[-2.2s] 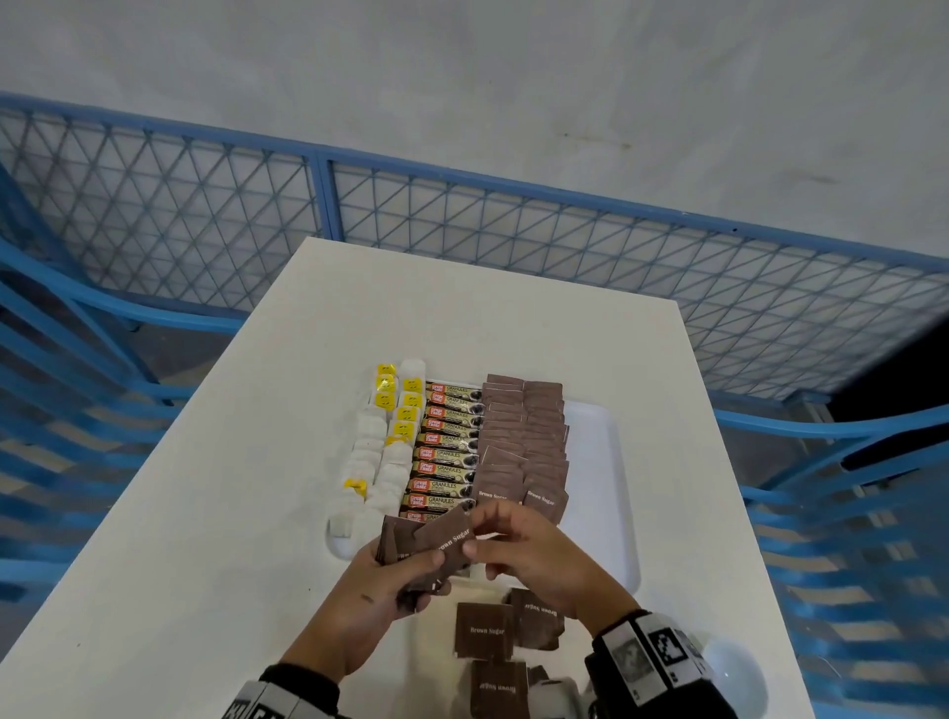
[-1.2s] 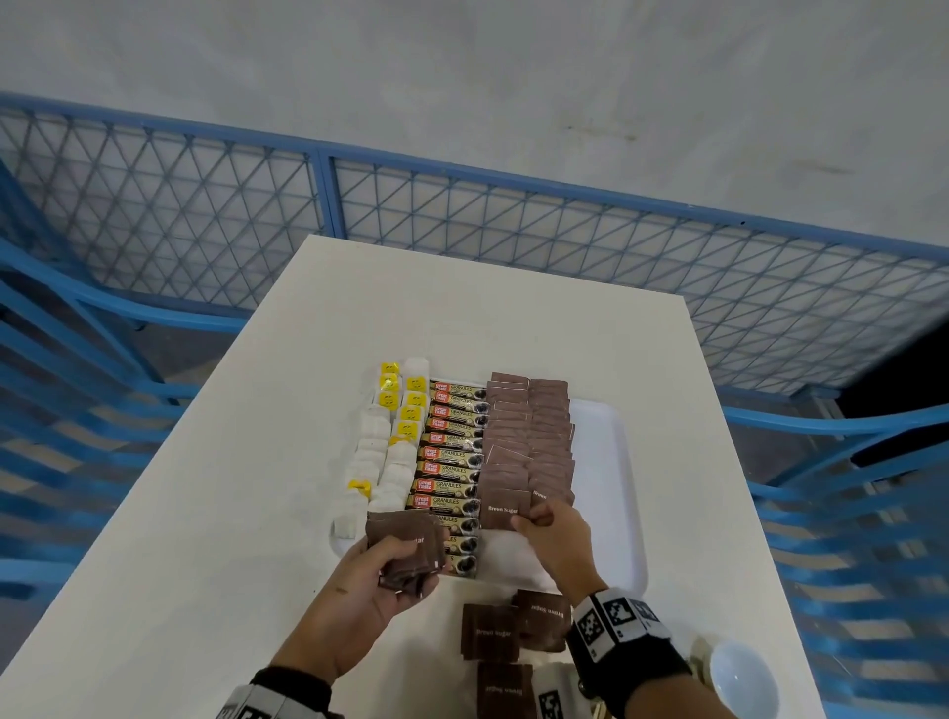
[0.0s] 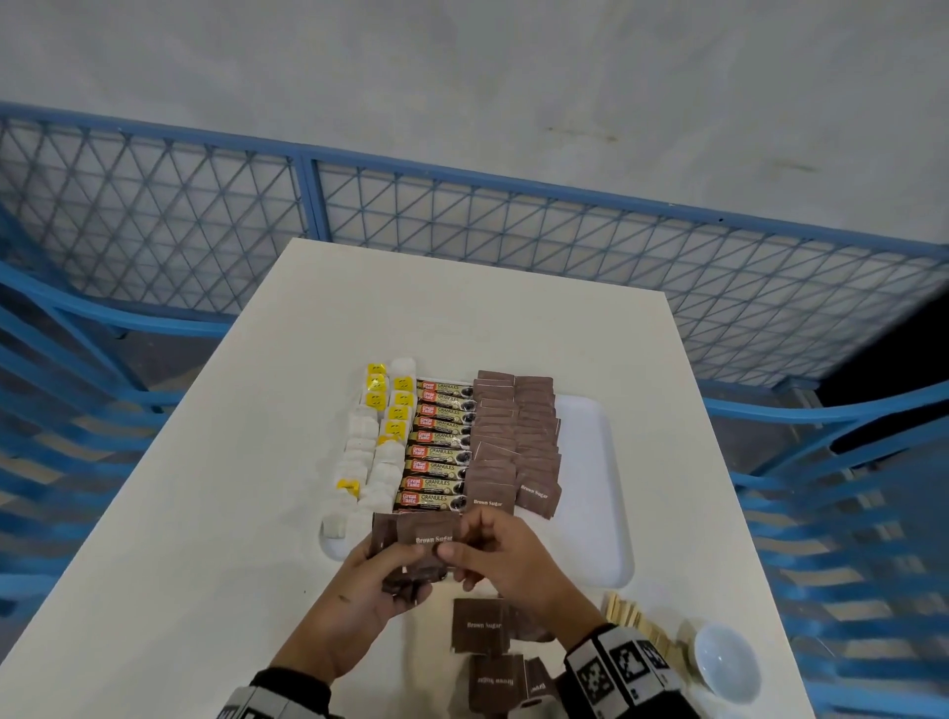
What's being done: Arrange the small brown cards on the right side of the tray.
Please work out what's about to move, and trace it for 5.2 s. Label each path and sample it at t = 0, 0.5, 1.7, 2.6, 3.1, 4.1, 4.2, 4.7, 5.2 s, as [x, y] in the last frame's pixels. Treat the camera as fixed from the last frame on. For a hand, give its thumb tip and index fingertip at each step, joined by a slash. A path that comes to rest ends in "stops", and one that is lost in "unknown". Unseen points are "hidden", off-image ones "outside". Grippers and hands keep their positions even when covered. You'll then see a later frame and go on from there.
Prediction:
brown sugar packet: [432, 537] [505, 524] [538, 499] [542, 498] hidden hidden hidden hidden hidden
brown sugar packet: hidden hidden hidden [452, 529] [539, 512] stops
brown sugar packet: hidden hidden hidden hidden hidden hidden hidden [440, 529] [494, 512]
left hand: [437, 551]/[438, 526] [418, 556]/[429, 531] [426, 558]/[435, 534] [440, 546]/[446, 523] [428, 546]/[439, 521] [436, 542]/[438, 518] [439, 544]/[440, 520] [425, 535]/[431, 520] [415, 539]/[424, 523]
right hand: [441, 551]/[453, 544] [520, 535]/[524, 532] [554, 502]/[558, 497] [456, 546]/[463, 538] [550, 522]/[552, 519] [545, 504]/[558, 501] [512, 500]/[518, 504] [451, 545]/[455, 539] [506, 519]/[512, 518]

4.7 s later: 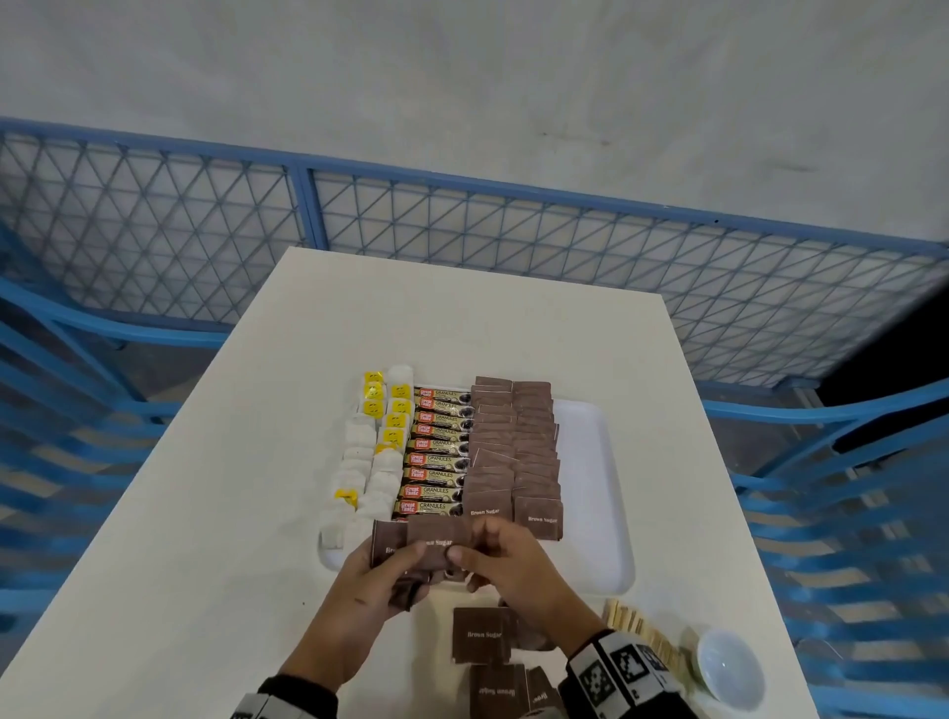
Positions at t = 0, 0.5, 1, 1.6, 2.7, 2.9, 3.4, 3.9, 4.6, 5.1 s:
stack of brown sugar packets: [397, 550] [401, 547] [404, 542] [400, 550] [392, 553] [395, 554] [415, 554] [441, 576] [490, 553] [507, 544]
brown sugar packet: [437, 538] [492, 519] [487, 527] hidden hidden hidden hidden hidden hidden hidden
brown sugar packet: hidden hidden hidden [424, 529] [495, 535] [492, 536] [486, 540] hidden hidden hidden
brown sugar packet: hidden hidden hidden hidden hidden hidden hidden [482, 538] [548, 529] [543, 527]
left hand: [422, 545]/[429, 529] [412, 549]/[422, 533] [419, 547]/[420, 528] [428, 539]/[432, 524] [399, 552]/[420, 534] [401, 552]/[422, 535] [417, 558]/[435, 529] [433, 538]/[457, 530] [490, 554]/[486, 544] [500, 536]/[500, 519]
right hand: [449, 554]/[453, 548] [505, 526]/[510, 525] [503, 524]/[516, 528] [430, 551]/[438, 539] [505, 542]/[515, 534] [498, 543]/[513, 540] [492, 514]/[508, 517] [492, 539]/[496, 535] [557, 534]/[562, 527] [549, 527]/[563, 518]

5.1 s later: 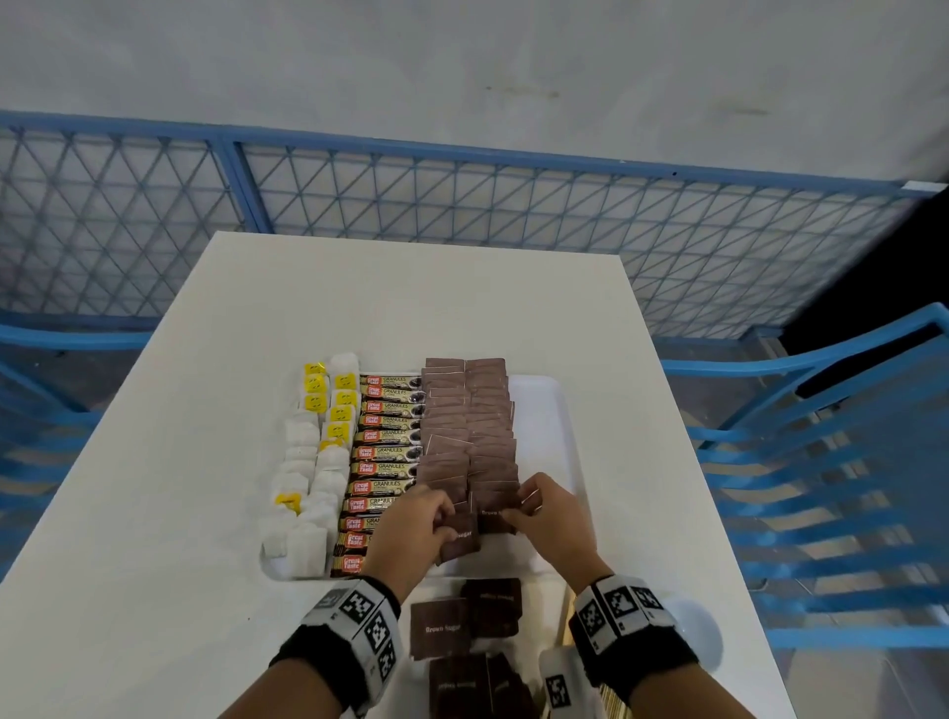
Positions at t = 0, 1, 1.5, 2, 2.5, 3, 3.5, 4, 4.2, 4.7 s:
small pile of brown sugar packets: [440, 627] [441, 627] [416, 599] [403, 617] [374, 618] [366, 604] hidden hidden hidden hidden
small pile of brown sugar packets: [494, 606] [481, 609] [481, 586] hidden hidden hidden hidden hidden hidden hidden
thick stack of brown sugar packets: [463, 685] [463, 685] [463, 685] [463, 685] [470, 699] [452, 614] [397, 570] [358, 568] [348, 570] [327, 579]
brown sugar packet: hidden hidden hidden hidden hidden outside outside outside outside [454, 649]
left hand: [456, 525]/[455, 507] [455, 634]/[440, 606] [455, 595]/[444, 574] [437, 605]/[435, 602] [405, 594]/[408, 581] [416, 589]/[409, 574] [425, 574]/[440, 545] [373, 566]/[382, 550] [366, 565]/[372, 551] [341, 572]/[346, 552]
right hand: [507, 510]/[520, 499] [484, 619]/[475, 580] [481, 589]/[471, 579] [466, 677]/[458, 637] outside/[448, 666] [431, 624]/[436, 608] [406, 549]/[387, 516] [451, 677]/[446, 642] outside/[471, 661] [458, 621]/[425, 583]

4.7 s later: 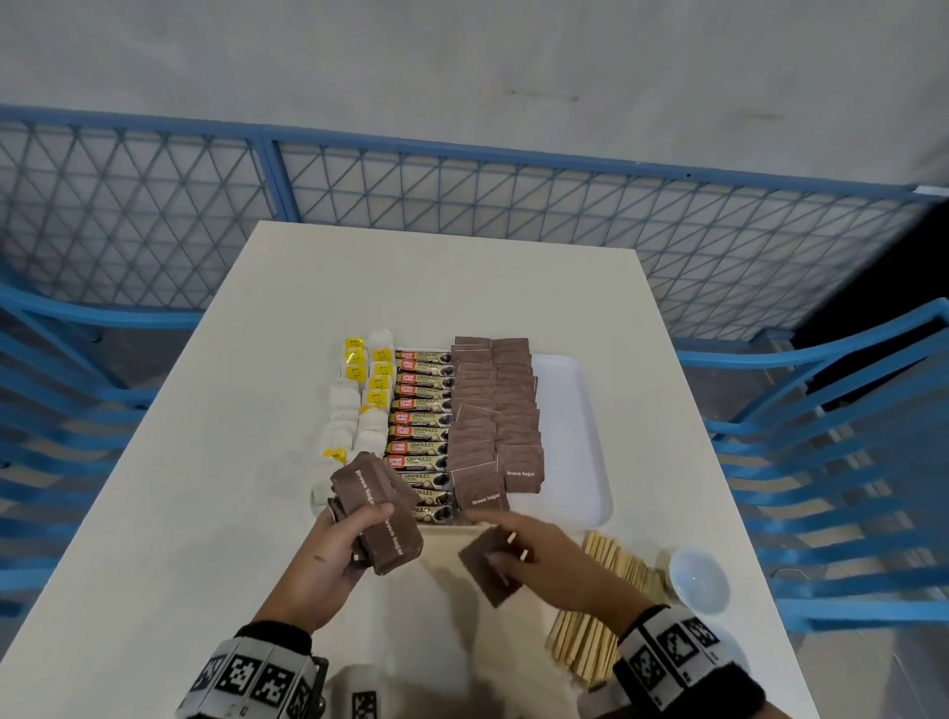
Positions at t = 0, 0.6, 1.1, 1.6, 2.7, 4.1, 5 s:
thick stack of brown sugar packets: [377, 513] [372, 512] [381, 511] [406, 509] [402, 514] [395, 513] [390, 498]
brown sugar packet: [494, 563] [541, 483] [531, 479] hidden [520, 480] hidden hidden
brown sugar packet: hidden hidden hidden hidden [548, 447] hidden [521, 489]
left hand: [391, 505]/[396, 487] [397, 510]/[396, 488] [396, 506]/[403, 488] [427, 507]/[432, 484] [416, 507]/[425, 492] [409, 508]/[420, 493] [406, 492]/[418, 477]
right hand: [492, 554]/[463, 519] [549, 487]/[552, 474] [530, 482]/[543, 470] [434, 462]/[443, 456] [541, 452]/[551, 446] [476, 515]/[469, 475] [417, 525]/[435, 515]

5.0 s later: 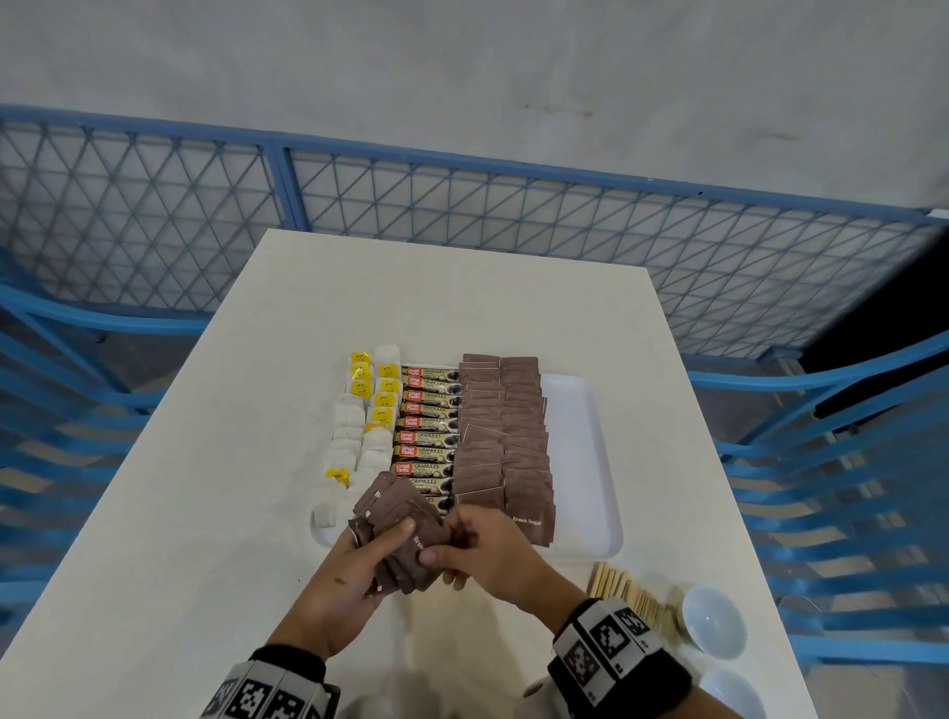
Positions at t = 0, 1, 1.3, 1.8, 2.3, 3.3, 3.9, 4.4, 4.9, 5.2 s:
thick stack of brown sugar packets: [394, 528] [377, 526] [373, 525] [378, 525] [378, 522] [379, 526] [396, 525] stops
brown sugar packet: [423, 546] [484, 515] [480, 530] stops
brown sugar packet: hidden hidden hidden hidden [409, 543] [531, 531] hidden hidden hidden hidden
brown sugar packet: hidden hidden hidden hidden hidden hidden hidden [446, 518] [528, 532] [524, 534]
left hand: [411, 523]/[424, 505] [391, 528]/[398, 493] [396, 525]/[392, 485] [404, 525]/[404, 491] [400, 518]/[415, 496] [396, 518]/[405, 491] [432, 530]/[426, 500] [403, 507]/[415, 485] [404, 513]/[410, 494] [410, 517]/[416, 491]
right hand: [421, 557]/[440, 547] [503, 512]/[506, 505] [493, 523]/[494, 517] [463, 507]/[473, 491] [422, 539]/[435, 534] [541, 517]/[535, 515] [446, 513]/[449, 511] [457, 519]/[455, 510] [539, 518]/[529, 509] [536, 523]/[530, 507]

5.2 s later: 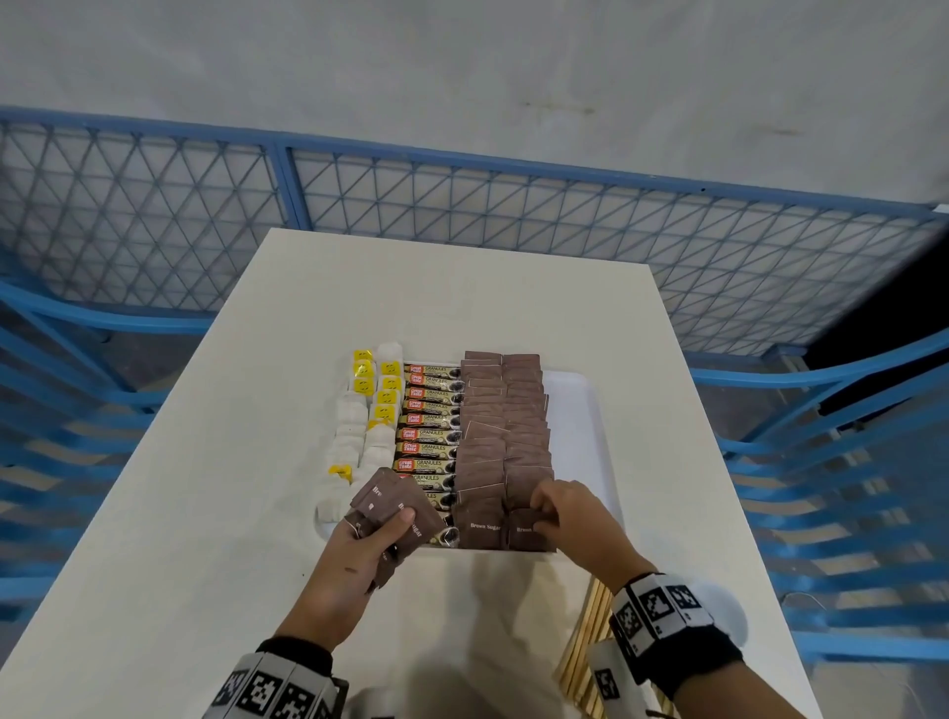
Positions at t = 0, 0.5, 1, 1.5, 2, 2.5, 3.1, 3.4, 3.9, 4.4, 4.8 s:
thick stack of brown sugar packets: [393, 519] [401, 517] [387, 520] [385, 518] [409, 523] [398, 556] [403, 547] [420, 545] [432, 555] [393, 561] [388, 552]
brown sugar packet: hidden [428, 516] [474, 501] [477, 527] [479, 529] [479, 529] [479, 529] [479, 529] hidden hidden hidden
brown sugar packet: hidden hidden hidden hidden [421, 511] [501, 505] [527, 529] [522, 529] hidden hidden hidden
brown sugar packet: hidden hidden hidden hidden hidden hidden hidden hidden [471, 537] [483, 519] [477, 528]
left hand: [413, 512]/[418, 486] [437, 510]/[438, 495] [399, 500]/[408, 486] [398, 503]/[408, 499] [428, 520]/[434, 514] [421, 538]/[434, 518] [424, 543]/[435, 511] [456, 541]/[460, 517] [459, 527]/[478, 518] [405, 548]/[427, 526] [403, 545]/[416, 514]
right hand: [538, 519]/[532, 503] [440, 525]/[446, 518] [487, 501]/[487, 490] [491, 518]/[488, 510] [456, 494]/[461, 499] [512, 498]/[509, 492] [526, 526]/[528, 504] [506, 517]/[515, 485] [476, 516]/[481, 516] [490, 512]/[486, 499] [476, 529]/[473, 516]

